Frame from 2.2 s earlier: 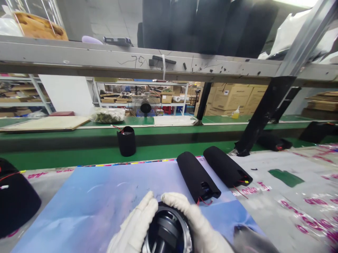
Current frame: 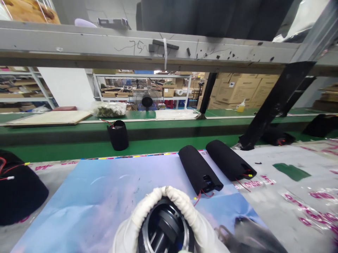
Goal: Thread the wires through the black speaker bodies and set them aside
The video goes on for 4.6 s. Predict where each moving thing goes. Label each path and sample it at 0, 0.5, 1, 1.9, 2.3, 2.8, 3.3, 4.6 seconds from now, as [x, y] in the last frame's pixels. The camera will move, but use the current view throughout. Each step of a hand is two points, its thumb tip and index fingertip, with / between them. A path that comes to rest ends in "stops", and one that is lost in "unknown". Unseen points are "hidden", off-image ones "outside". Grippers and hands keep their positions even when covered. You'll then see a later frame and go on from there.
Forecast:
black fabric-covered speaker body with wires: [166, 231] [164, 232] [143, 197] [155, 169] [154, 168] stops
right hand: [177, 250]/[169, 193] [181, 223]/[168, 191] unknown

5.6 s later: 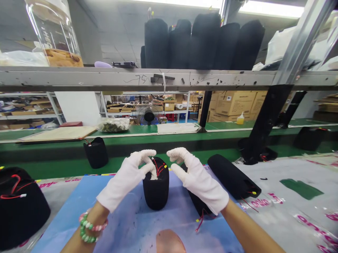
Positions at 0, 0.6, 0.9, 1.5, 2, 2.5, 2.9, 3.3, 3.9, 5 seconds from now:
left hand: [150, 163]/[154, 152] [140, 146]/[137, 141] [153, 153]/[146, 145] [149, 153]/[152, 148] [158, 156]/[154, 146] [165, 159]/[163, 152] [164, 160]/[158, 150] [161, 157]/[155, 149] [160, 159]/[158, 151] [173, 181]/[181, 165]
right hand: [174, 166]/[167, 155] [152, 188]/[158, 153] [149, 194]/[164, 159] [169, 162]/[168, 159] [175, 168]/[171, 150] [167, 178]/[168, 161] [166, 180]/[171, 157] [166, 178]/[169, 161] [166, 172]/[165, 162] [166, 182]/[153, 178]

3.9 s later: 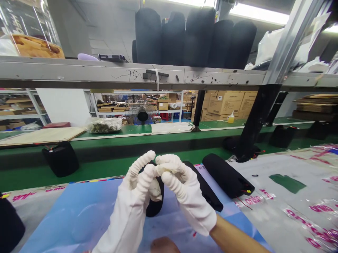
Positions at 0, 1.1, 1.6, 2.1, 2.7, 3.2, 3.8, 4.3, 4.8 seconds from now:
black fabric-covered speaker body with wires: [155, 199] [155, 199] [155, 199] [155, 199] [147, 202] [156, 219] [153, 223] [152, 225] [155, 216]
left hand: [153, 164]/[151, 154] [169, 191]/[177, 170] [158, 175]/[178, 162] [135, 186]/[146, 159] [129, 186]/[134, 176] [148, 200]/[156, 188] [155, 183]/[153, 185] [101, 217]/[105, 209] [154, 236]/[155, 245]
right hand: [161, 178]/[159, 168] [161, 192]/[146, 186] unknown

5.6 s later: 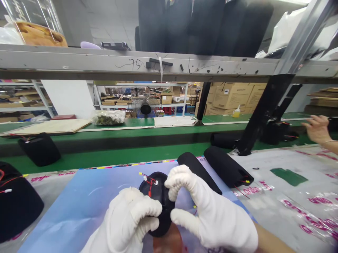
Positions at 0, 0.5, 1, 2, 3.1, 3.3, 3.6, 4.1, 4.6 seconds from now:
black fabric-covered speaker body with wires: [159, 200] [158, 201] [160, 198] [157, 202] [149, 194] [150, 195] stops
left hand: [153, 215]/[156, 214] [145, 207]/[155, 208] [146, 203]/[154, 214] [119, 204]/[118, 201] [137, 196]/[141, 210] [144, 199]/[143, 201] [142, 199]/[143, 192] [140, 197]/[138, 188] [140, 199]/[131, 171]
right hand: [176, 214]/[165, 193] [183, 209]/[171, 196] [177, 187]/[168, 171] [183, 174]/[176, 174] [157, 200]/[156, 204] [159, 198]/[157, 194] [157, 197]/[153, 186] [155, 196]/[155, 199] [163, 197]/[151, 192]

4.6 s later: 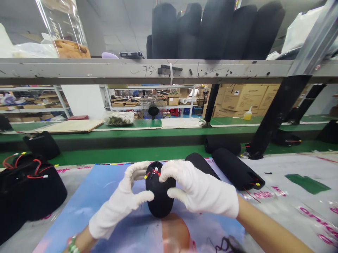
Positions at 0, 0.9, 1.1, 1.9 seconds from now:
black fabric-covered speaker body with wires: [160, 190] [151, 189] [144, 157] [115, 137]
left hand: [151, 192]/[144, 166] [118, 182]/[119, 168] [101, 187]/[103, 174] outside/[16, 228]
right hand: [172, 190]/[163, 185] [146, 198]/[160, 152] [139, 157]/[155, 134] [48, 218]/[44, 222]

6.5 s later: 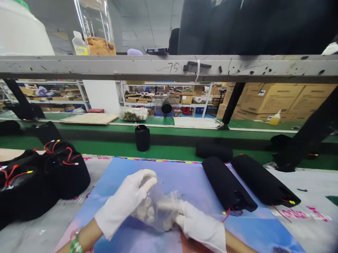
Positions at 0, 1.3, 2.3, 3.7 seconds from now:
clear plastic bag of white finger cots: [156, 209] [150, 206] [146, 212] [136, 176]
left hand: [153, 176]/[154, 175] [143, 197]/[144, 200] [137, 204]/[139, 208] [120, 184]/[121, 186]
right hand: [173, 227]/[156, 209] [161, 214]/[152, 213] [162, 218]/[152, 220] [176, 163]/[176, 164]

